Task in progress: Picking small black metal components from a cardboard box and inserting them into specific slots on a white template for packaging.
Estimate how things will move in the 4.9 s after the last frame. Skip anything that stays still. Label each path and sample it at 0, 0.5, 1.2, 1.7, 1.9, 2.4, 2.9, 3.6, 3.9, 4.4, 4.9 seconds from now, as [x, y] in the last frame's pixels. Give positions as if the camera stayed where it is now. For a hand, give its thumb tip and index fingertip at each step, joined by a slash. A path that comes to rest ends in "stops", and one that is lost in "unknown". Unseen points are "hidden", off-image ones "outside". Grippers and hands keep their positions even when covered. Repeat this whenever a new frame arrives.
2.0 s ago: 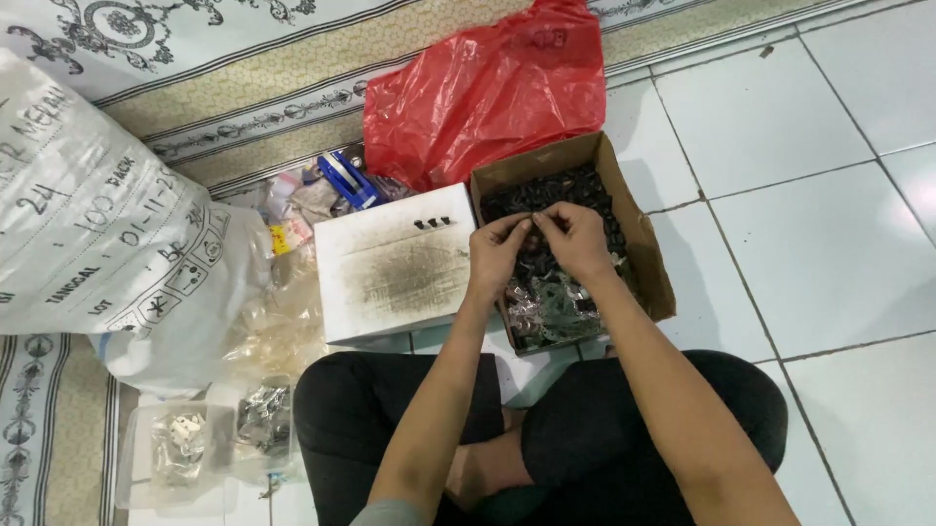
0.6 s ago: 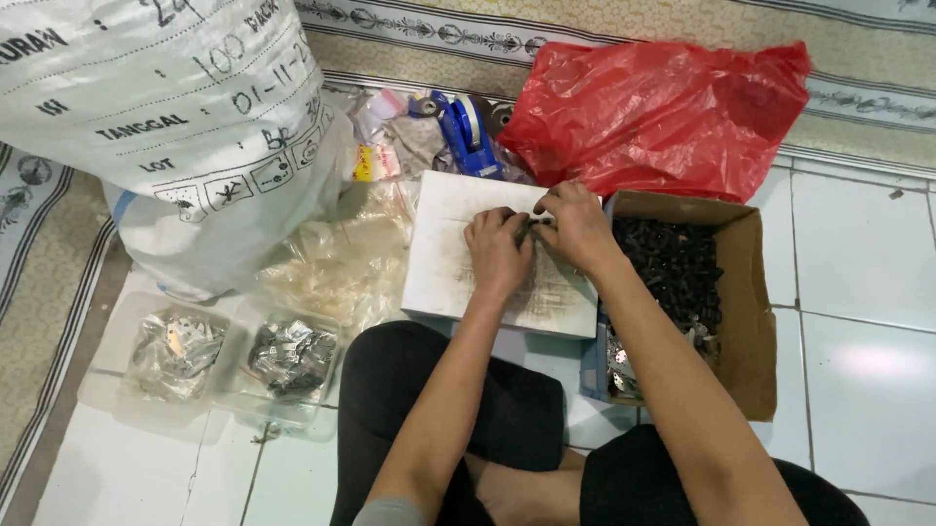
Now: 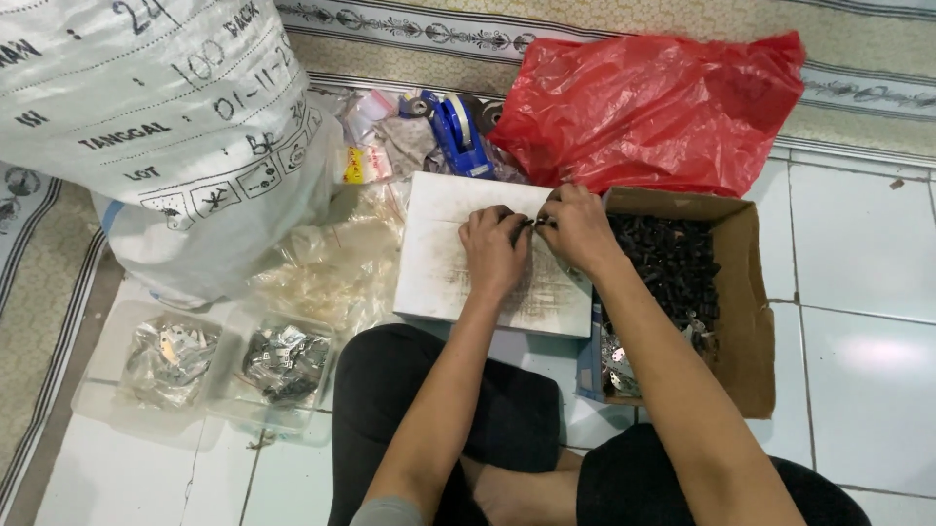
small black metal component: hidden hidden hidden hidden hidden [658, 285] [654, 286] [650, 288] [659, 280] [669, 281] [677, 281]
left hand: [526, 232]/[524, 222] [526, 236]/[522, 220] [630, 304]/[629, 298] [654, 281]/[652, 281] [653, 282]/[655, 280] [653, 287]/[656, 280] [626, 308]/[625, 312] [638, 290]/[635, 286] [653, 285]/[649, 275] [663, 284]/[660, 275] [666, 281]/[667, 271]
right hand: [545, 228]/[546, 220] [551, 232]/[554, 210] [668, 312]/[673, 300] [680, 297]/[674, 287] [674, 288]/[666, 279] [664, 284]/[658, 283] [655, 289]/[651, 287] [655, 286]/[652, 286] [665, 279]/[656, 277] [680, 284]/[673, 279] [684, 286]/[675, 280]

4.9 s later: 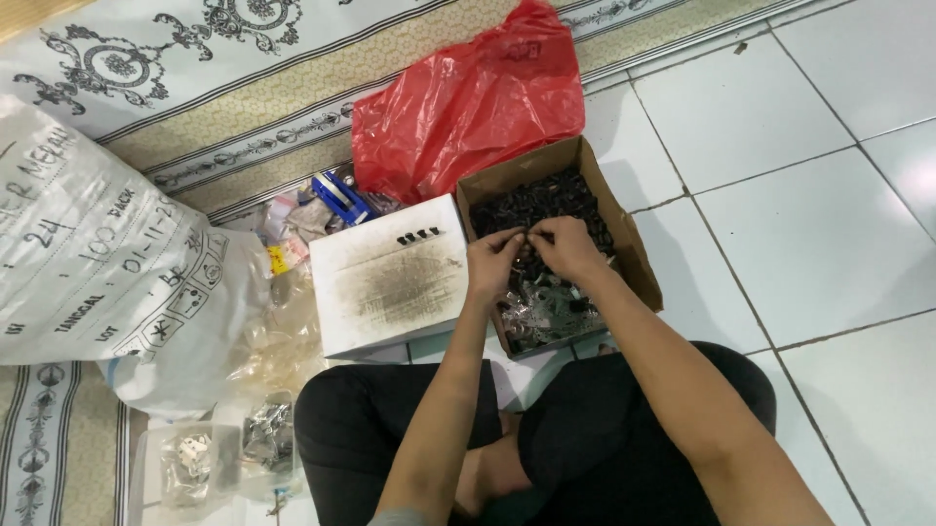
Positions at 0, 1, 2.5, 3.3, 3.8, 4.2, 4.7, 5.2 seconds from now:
small black metal component: [526, 232] [404, 228] [383, 237] stops
small black metal component: hidden hidden hidden hidden [530, 233] [529, 234] [527, 235] [516, 263]
left hand: [521, 236]/[523, 227] [369, 261]/[371, 238] [468, 251]/[475, 236] [515, 245]/[521, 239] [527, 235]/[528, 227] [512, 253]/[511, 247] [518, 250]/[519, 236] [508, 270]/[509, 257]
right hand: [530, 234]/[528, 232] [409, 230]/[406, 223] [549, 229]/[552, 213] [544, 237]/[539, 233] [531, 235]/[535, 235] [559, 240]/[557, 244] [538, 233]/[537, 234] [525, 264]/[521, 263]

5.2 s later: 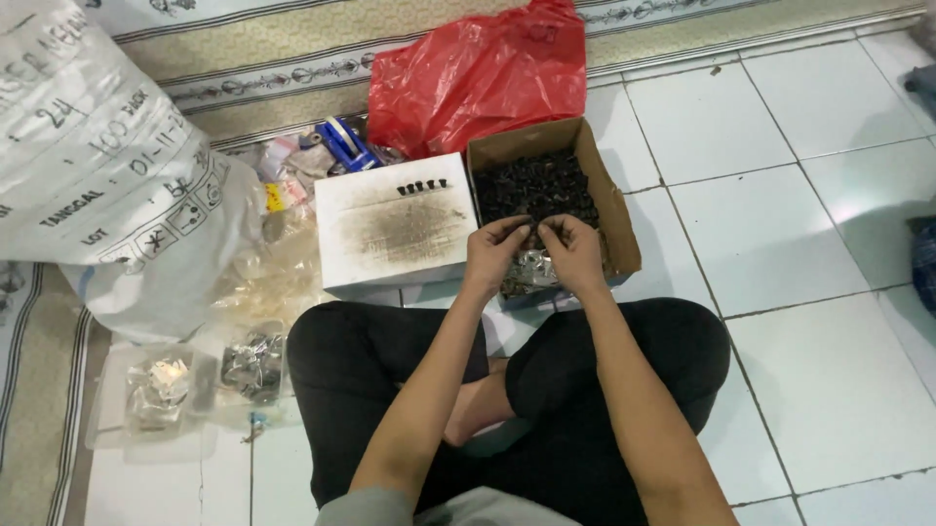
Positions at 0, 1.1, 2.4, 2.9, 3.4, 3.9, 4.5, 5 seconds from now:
small black metal component: [534, 224] [475, 227] [397, 195] [391, 196] [397, 189] stops
left hand: [527, 228]/[528, 217] [469, 233]/[474, 222] [396, 214]/[395, 198] [394, 211]/[391, 195] [500, 205]/[505, 197] [505, 205]/[505, 205] [527, 206]/[527, 202] [528, 215]/[528, 212]
right hand: [544, 224]/[540, 224] [481, 229]/[478, 224] [410, 197]/[406, 189] [410, 192]/[401, 176] [576, 212]/[579, 201] [554, 212]/[551, 210] [540, 198]/[538, 200] [550, 215]/[548, 216]

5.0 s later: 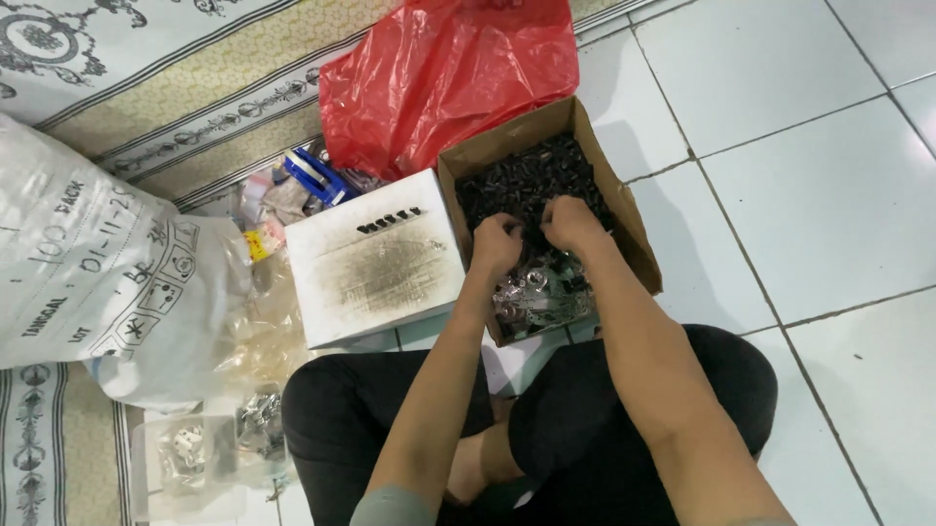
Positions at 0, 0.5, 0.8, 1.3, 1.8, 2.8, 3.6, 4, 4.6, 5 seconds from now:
small black metal component: [524, 216] [528, 218] [525, 222] [511, 235] [495, 227] [419, 243] [375, 223] [365, 229] stops
left hand: [517, 226]/[519, 220] [522, 228]/[523, 217] [518, 234]/[518, 221] [506, 246]/[506, 233] [484, 234]/[488, 228] [404, 250]/[405, 235] [357, 262]/[348, 240] [363, 258]/[354, 236] [338, 260]/[319, 237] [493, 246]/[494, 228]
right hand: [545, 221]/[545, 220] [536, 220]/[536, 218] [535, 221]/[534, 222] [521, 237]/[518, 240] [502, 238]/[501, 215] [422, 246]/[423, 239] [377, 225]/[373, 221] [377, 230]/[370, 223] [419, 188]/[412, 174] [593, 230]/[599, 218]

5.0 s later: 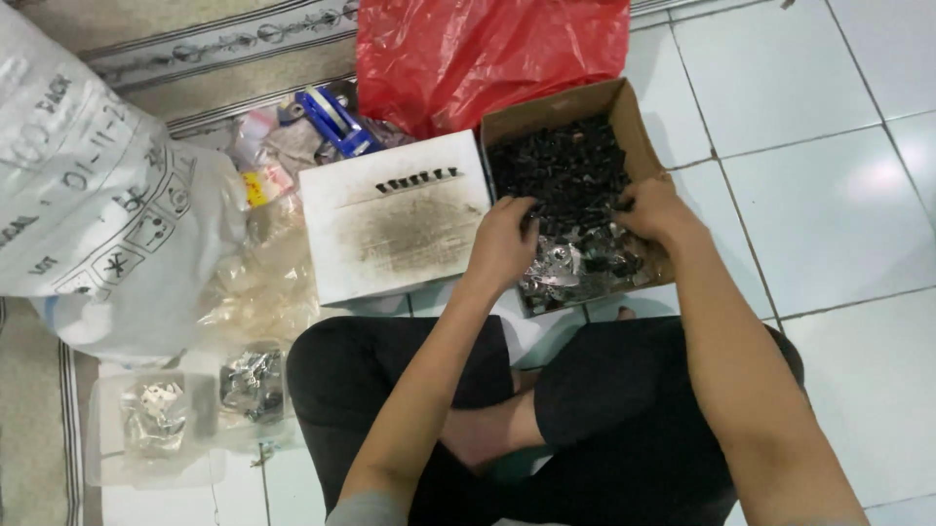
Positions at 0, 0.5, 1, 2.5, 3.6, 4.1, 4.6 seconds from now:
left hand: [535, 220]/[536, 202] [535, 213]/[536, 209] [562, 201]/[565, 193] [551, 189]/[550, 194] [571, 193]/[569, 195] stops
right hand: [615, 217]/[620, 207] [590, 210]/[588, 210] [594, 197]/[593, 190] [590, 181]/[585, 182] [592, 186]/[587, 187] [601, 176]/[591, 178] [591, 187]/[588, 186]

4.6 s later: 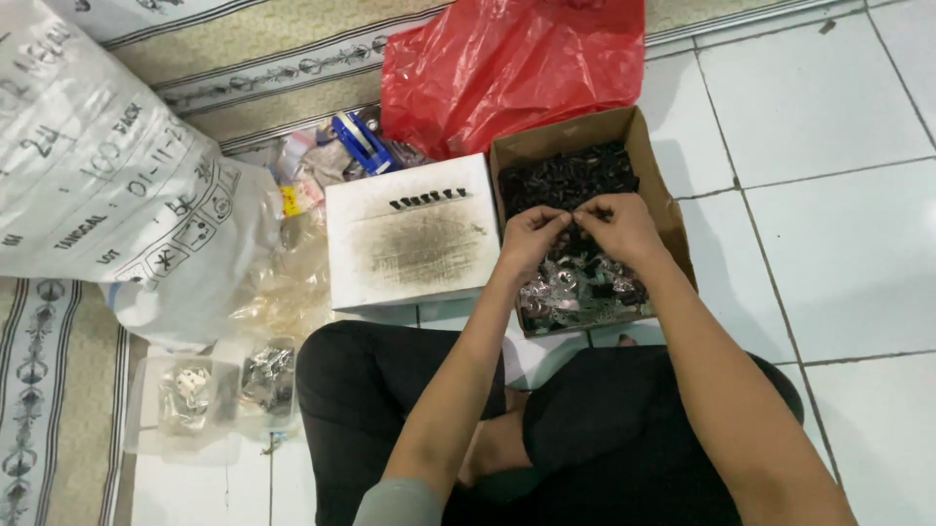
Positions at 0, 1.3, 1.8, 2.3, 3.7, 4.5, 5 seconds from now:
small black metal component: [572, 215] [374, 213] stops
left hand: [568, 215]/[568, 215] [371, 241]/[372, 219] [377, 242]/[372, 219] [373, 242]/[366, 220] [431, 253]/[410, 228] [548, 223]/[550, 224] [540, 228]/[541, 231]
right hand: [577, 212]/[578, 211] [390, 206]/[391, 202] [387, 212]/[385, 207] [439, 172]/[437, 162] [591, 246]/[606, 225] [596, 250]/[601, 237] [599, 242]/[609, 235]

